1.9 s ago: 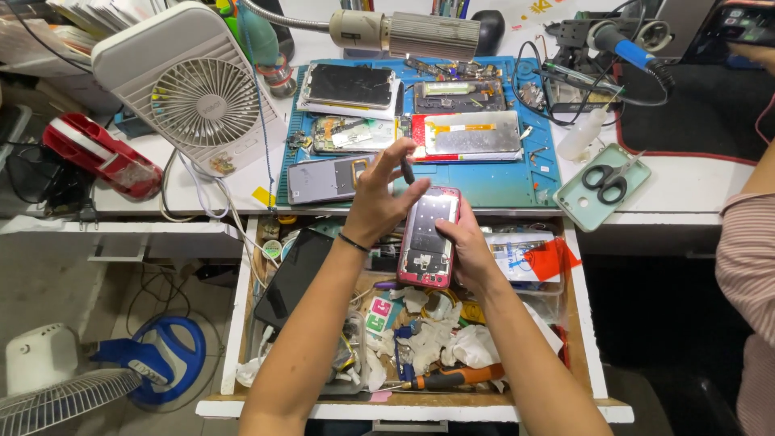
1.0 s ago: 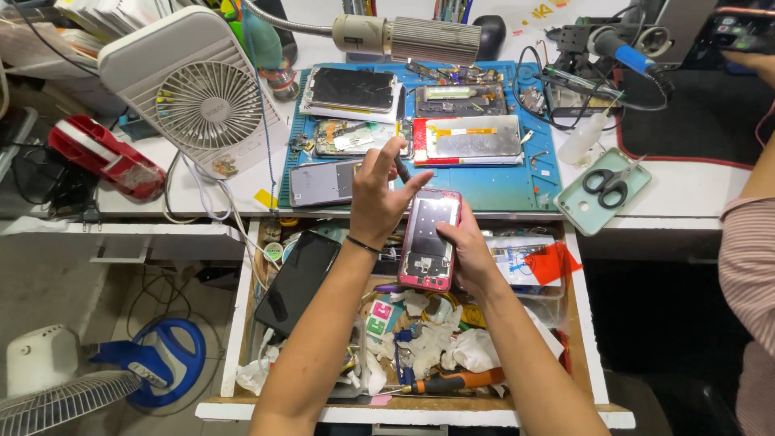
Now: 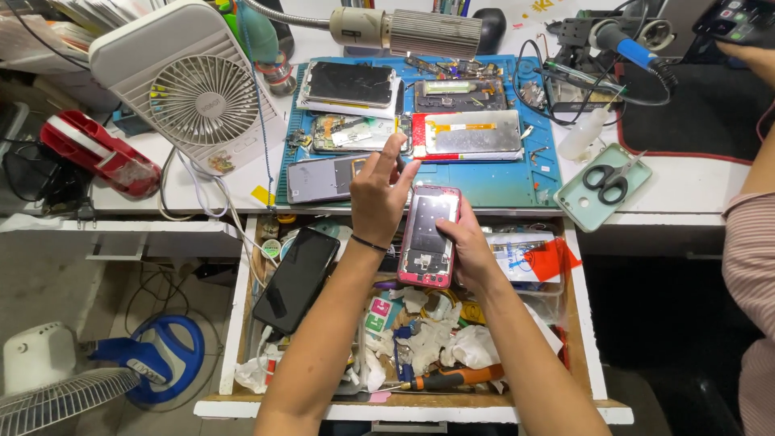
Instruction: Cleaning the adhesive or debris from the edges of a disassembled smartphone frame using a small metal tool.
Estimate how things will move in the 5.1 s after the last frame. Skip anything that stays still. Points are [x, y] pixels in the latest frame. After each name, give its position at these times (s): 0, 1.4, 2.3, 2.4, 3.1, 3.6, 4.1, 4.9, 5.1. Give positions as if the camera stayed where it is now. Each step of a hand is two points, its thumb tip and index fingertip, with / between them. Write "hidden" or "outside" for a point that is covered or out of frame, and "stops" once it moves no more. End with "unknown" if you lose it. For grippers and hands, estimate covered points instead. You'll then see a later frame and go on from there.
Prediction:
small black precision screwdriver: [401, 165] [402, 165] [303, 156] [303, 166] [304, 170] [365, 185] [393, 196] [402, 194] [403, 194]
left hand: [417, 164]/[402, 136] [414, 171]/[410, 138] [305, 156]/[282, 124] [303, 166]/[280, 138] [302, 168]/[289, 144] [354, 183]/[328, 159] [385, 193]/[362, 168] [401, 197]/[375, 164] [400, 199]/[378, 166]
right hand: [433, 221]/[447, 187] [431, 222]/[445, 188] [445, 220]/[472, 175] [444, 221]/[436, 189] [446, 220]/[428, 207] [433, 218]/[422, 206] [433, 210]/[433, 210] [442, 203]/[430, 220] [440, 205]/[429, 222]

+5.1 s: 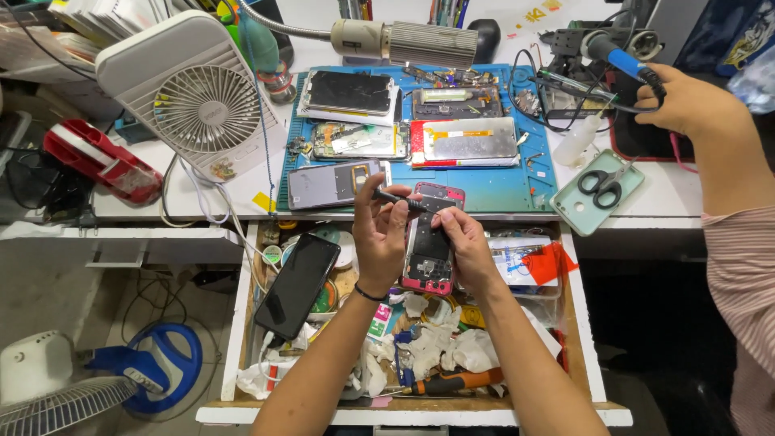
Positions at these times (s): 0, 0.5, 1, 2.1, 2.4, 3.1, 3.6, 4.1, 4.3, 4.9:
small black precision screwdriver: [403, 201] [406, 207] [388, 184] [435, 189] [436, 184] [434, 186] [427, 181] [434, 189] [426, 179] [424, 183]
left hand: [400, 205]/[378, 174] [401, 210]/[384, 179] [387, 189]/[365, 157] [457, 191]/[450, 155] [460, 192]/[456, 150] [450, 194]/[454, 156] [444, 175]/[437, 146] [445, 189]/[454, 156] [445, 180]/[430, 148] [439, 178]/[430, 149]
right hand: [439, 211]/[429, 228] [440, 218]/[434, 236] [440, 236]/[473, 175] [438, 231]/[445, 193] [431, 236]/[438, 197] stops

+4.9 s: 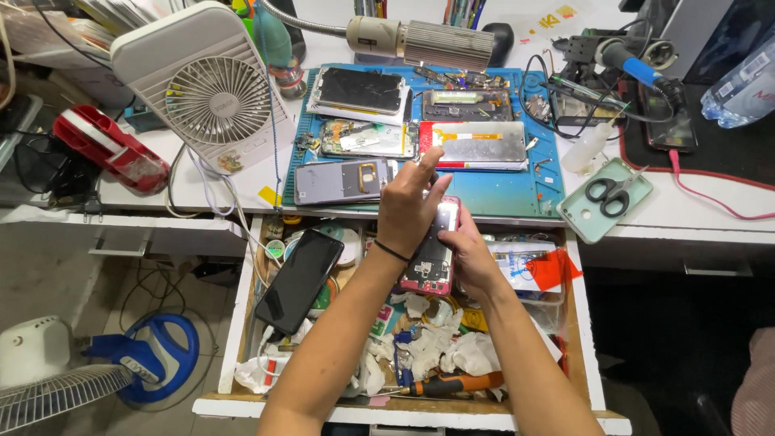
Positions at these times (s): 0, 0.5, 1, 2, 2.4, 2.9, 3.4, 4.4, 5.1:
small black precision screwdriver: [432, 183] [434, 180] [431, 178] [312, 173] [319, 178] [315, 178] [317, 199] hidden hidden
left hand: [448, 179]/[441, 149] [453, 177]/[443, 148] [451, 181]/[436, 148] [311, 178]/[283, 149] [321, 183]/[301, 154] [319, 183]/[301, 159] [313, 207]/[327, 173] [304, 210]/[336, 176] [303, 211]/[334, 164]
right hand: [436, 235]/[444, 197] [436, 236]/[445, 197] [436, 235]/[446, 197] [451, 232]/[425, 231] [448, 229]/[426, 222] [452, 227]/[430, 221] [452, 227]/[431, 219] [455, 226]/[434, 219] [457, 223]/[436, 216]

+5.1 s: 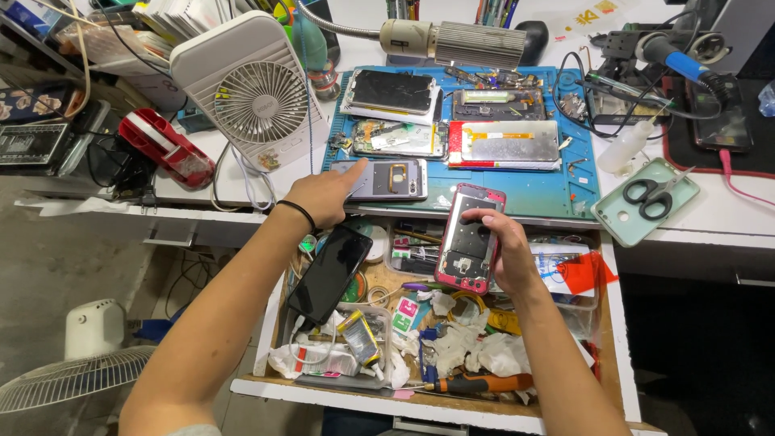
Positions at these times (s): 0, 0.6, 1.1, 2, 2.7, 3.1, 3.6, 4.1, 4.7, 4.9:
red disassembled smartphone: [470, 239] [469, 238] [463, 240] [464, 236] [467, 239] [468, 239] [472, 236] [455, 241] stops
small black precision screwdriver: hidden [354, 196] [425, 229] [430, 184] [450, 211] [452, 213] [450, 212] [433, 196] [444, 195] [452, 187]
left hand: [333, 206]/[364, 161] [338, 206]/[373, 152] [407, 234]/[458, 178] [433, 186]/[399, 146] [455, 220]/[441, 192] [458, 221]/[449, 197] [459, 220]/[447, 196] [436, 206]/[420, 184] [443, 204]/[436, 172] [466, 195]/[460, 160]
right hand: [483, 220]/[462, 213] [479, 221]/[459, 215] [459, 223]/[449, 217] [477, 209]/[470, 222] [477, 206]/[472, 227] [479, 207]/[473, 227] [497, 205]/[479, 187] [465, 234]/[504, 176] [468, 236]/[500, 179] [466, 235]/[499, 183]

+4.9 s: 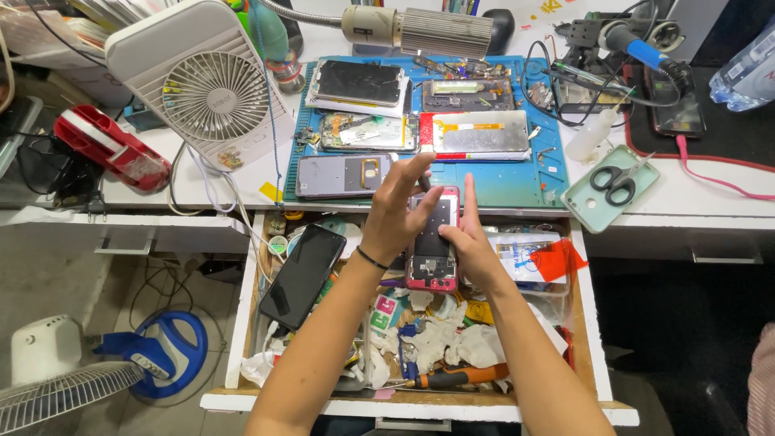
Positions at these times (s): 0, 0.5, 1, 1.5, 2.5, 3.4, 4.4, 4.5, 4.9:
small black precision screwdriver: [425, 183] [436, 172] [436, 173] [439, 174] [438, 170] [442, 182] [433, 167] [433, 167] [426, 168]
left hand: [440, 190]/[432, 155] [448, 185]/[455, 141] [449, 168]/[452, 141] [447, 177]/[466, 145] [443, 181]/[459, 142] [445, 188]/[467, 156] [447, 171]/[452, 141] [447, 175]/[454, 142] [440, 169]/[437, 138]
right hand: [442, 231]/[472, 177] [443, 228]/[472, 181] [435, 228]/[433, 187] stops

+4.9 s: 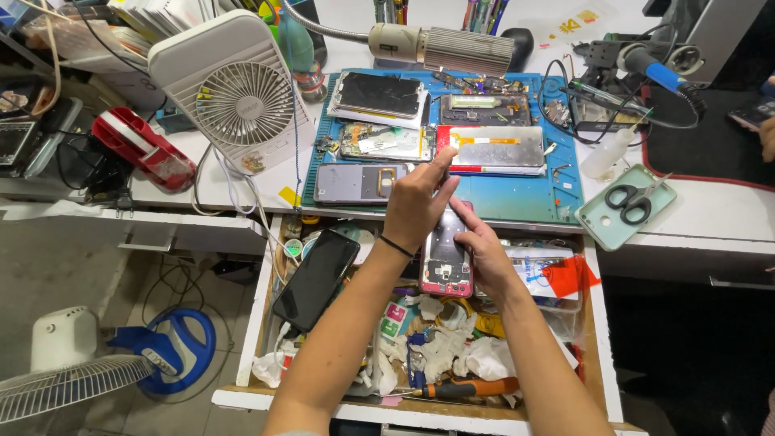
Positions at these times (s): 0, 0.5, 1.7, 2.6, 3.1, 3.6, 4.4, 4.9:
small black precision screwdriver: [444, 178] [349, 158] [401, 204] [430, 210] [431, 213] [430, 213] [435, 215] [437, 198]
left hand: [458, 180]/[456, 150] [354, 162]/[335, 127] [396, 205]/[375, 183] [429, 219]/[409, 189] [429, 220]/[411, 190] [428, 221]/[409, 190] [428, 220]/[411, 187] [434, 206]/[428, 180]
right hand: [455, 238]/[453, 197] [455, 244]/[446, 201] [449, 225]/[445, 211] [464, 214]/[452, 229] [463, 215]/[452, 232] [464, 216]/[454, 234] [464, 218]/[440, 216] [448, 239]/[471, 182]

